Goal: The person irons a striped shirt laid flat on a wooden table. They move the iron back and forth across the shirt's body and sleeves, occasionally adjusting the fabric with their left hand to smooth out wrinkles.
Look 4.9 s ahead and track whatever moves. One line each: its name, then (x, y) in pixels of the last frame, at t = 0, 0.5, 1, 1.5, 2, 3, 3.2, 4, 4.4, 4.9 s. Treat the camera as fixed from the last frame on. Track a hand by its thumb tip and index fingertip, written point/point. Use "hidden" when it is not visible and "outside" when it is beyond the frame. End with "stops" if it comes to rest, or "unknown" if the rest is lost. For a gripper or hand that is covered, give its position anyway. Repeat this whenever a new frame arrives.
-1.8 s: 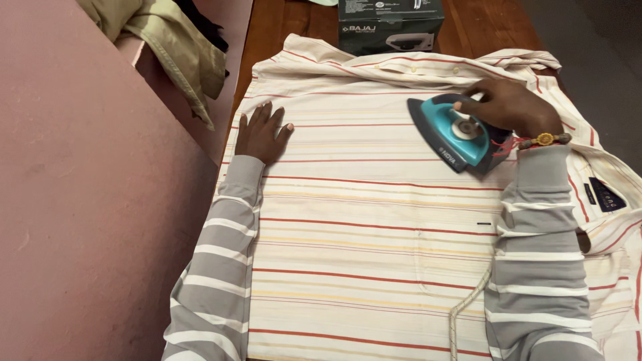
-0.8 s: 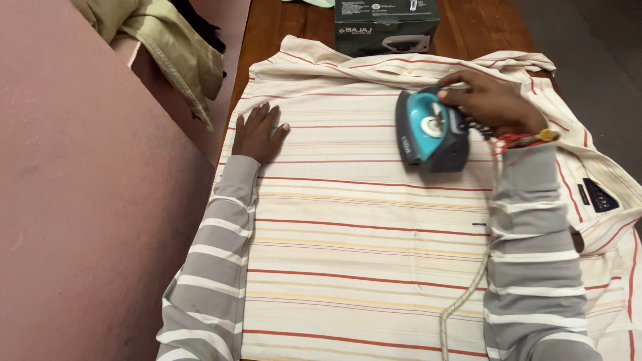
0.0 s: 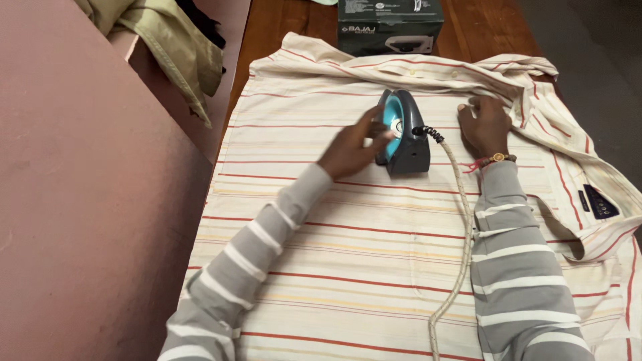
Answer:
teal and dark gray clothes iron: (402, 132) (408, 129) (344, 127) (261, 113) (255, 104) (381, 163) (374, 159) (276, 123) (255, 111) (261, 111)
left hand: (393, 135)/(383, 104) (431, 109)/(400, 88) (353, 109)/(356, 85) (260, 90)/(260, 72) (247, 70)/(244, 60) (397, 142)/(410, 128) (390, 135)/(401, 122) (273, 99)/(281, 86) (251, 82)/(252, 71) (262, 78)/(263, 68)

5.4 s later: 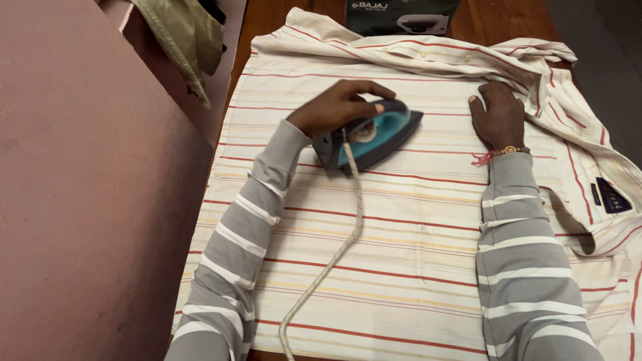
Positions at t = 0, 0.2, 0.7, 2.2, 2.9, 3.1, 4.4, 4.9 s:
teal and dark gray clothes iron: (366, 135) (361, 134) (295, 112) (344, 127) (275, 92) (271, 93) (296, 111) (285, 109)
left hand: (380, 111)/(390, 99) (377, 109)/(386, 98) (301, 86)/(308, 74) (354, 104)/(363, 92) (274, 58)/(273, 48) (269, 59)/(264, 47) (303, 86)/(306, 73) (287, 89)/(290, 72)
right hand: (472, 99)/(482, 94) (472, 99)/(481, 93) (471, 99)/(481, 93) (448, 105)/(462, 86) (449, 103)/(462, 85) (447, 105)/(459, 84) (430, 104)/(438, 87) (430, 102)/(439, 88)

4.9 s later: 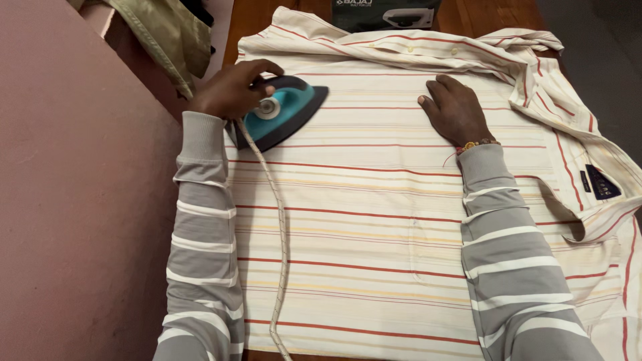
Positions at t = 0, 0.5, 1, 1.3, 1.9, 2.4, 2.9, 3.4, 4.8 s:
teal and dark gray clothes iron: (275, 110) (333, 126) (330, 131) (305, 113) (261, 100) (340, 121) (351, 138) (309, 108) (295, 101)
left hand: (276, 90)/(279, 73) (336, 111)/(346, 98) (334, 108)/(339, 95) (307, 90)/(306, 77) (257, 77)/(251, 68) (336, 101)/(347, 83) (358, 117)/(362, 104) (310, 82)/(307, 72) (292, 78)/(297, 63)
right hand: (421, 99)/(428, 84) (447, 76)/(456, 99) (436, 83)/(447, 104) (430, 97)/(444, 107) (430, 97)/(444, 107) (430, 98)/(445, 99) (430, 99)/(441, 93) (429, 99)/(440, 93) (440, 97)/(451, 80)

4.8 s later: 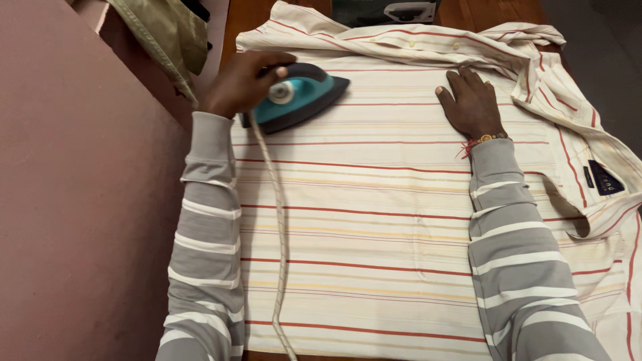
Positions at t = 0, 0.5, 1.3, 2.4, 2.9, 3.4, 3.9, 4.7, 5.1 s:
teal and dark gray clothes iron: (292, 96) (369, 142) (331, 102) (279, 115) (273, 89) (268, 84) (334, 122) (278, 96) (267, 93)
left hand: (288, 72)/(294, 57) (377, 115)/(388, 106) (329, 78)/(330, 66) (267, 86)/(281, 76) (262, 62)/(264, 52) (262, 56)/(260, 47) (332, 100)/(341, 84) (268, 68)/(265, 61) (263, 65)/(254, 54)
right hand: (439, 91)/(450, 73) (440, 92)/(450, 75) (439, 91)/(449, 75) (438, 92)/(448, 75) (436, 91)/(446, 75) (452, 72)/(461, 54) (374, 77)/(403, 100) (354, 109)/(395, 140) (341, 113)/(372, 121)

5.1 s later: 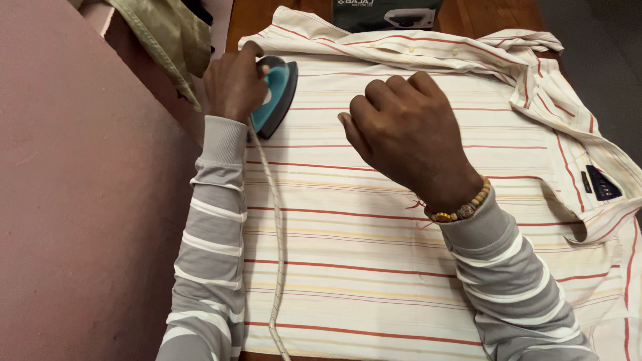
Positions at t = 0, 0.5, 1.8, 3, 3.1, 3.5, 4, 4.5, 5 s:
teal and dark gray clothes iron: (269, 95) (333, 114) (428, 120) (385, 143) (366, 146) (352, 131) (356, 124) (367, 120) (372, 137)
left hand: (266, 68)/(257, 57) (338, 80)/(322, 64) (282, 95)/(267, 78) (280, 103)/(266, 87) stops
right hand: (342, 115)/(372, 123) (345, 98)/(361, 76) (433, 92)/(430, 75) (392, 134)/(372, 110) (371, 132)/(352, 112) (355, 111)/(356, 92) (362, 107)/(364, 92) (370, 105)/(375, 92) (357, 132)/(382, 112)

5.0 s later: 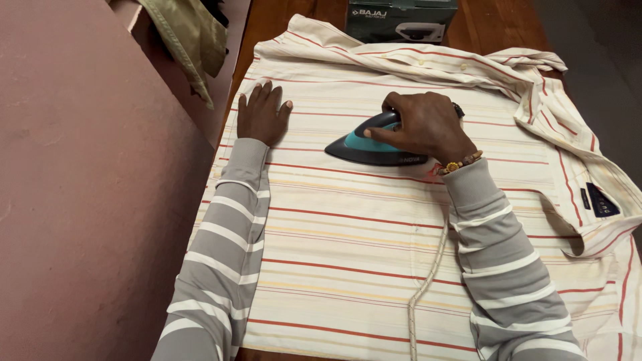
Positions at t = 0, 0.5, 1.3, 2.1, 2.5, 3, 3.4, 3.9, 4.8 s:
teal and dark gray clothes iron: (381, 141) (384, 137) (422, 119) (503, 115) (407, 122) (364, 142) (375, 142) (385, 137) (418, 123)
right hand: (367, 136)/(393, 117) (365, 111)/(399, 115) (437, 74)/(446, 94) (540, 68)/(542, 103) (418, 81)/(430, 99) (364, 114)/(382, 130) (376, 103)/(393, 121) (389, 95)/(404, 114) (435, 81)/(446, 97)

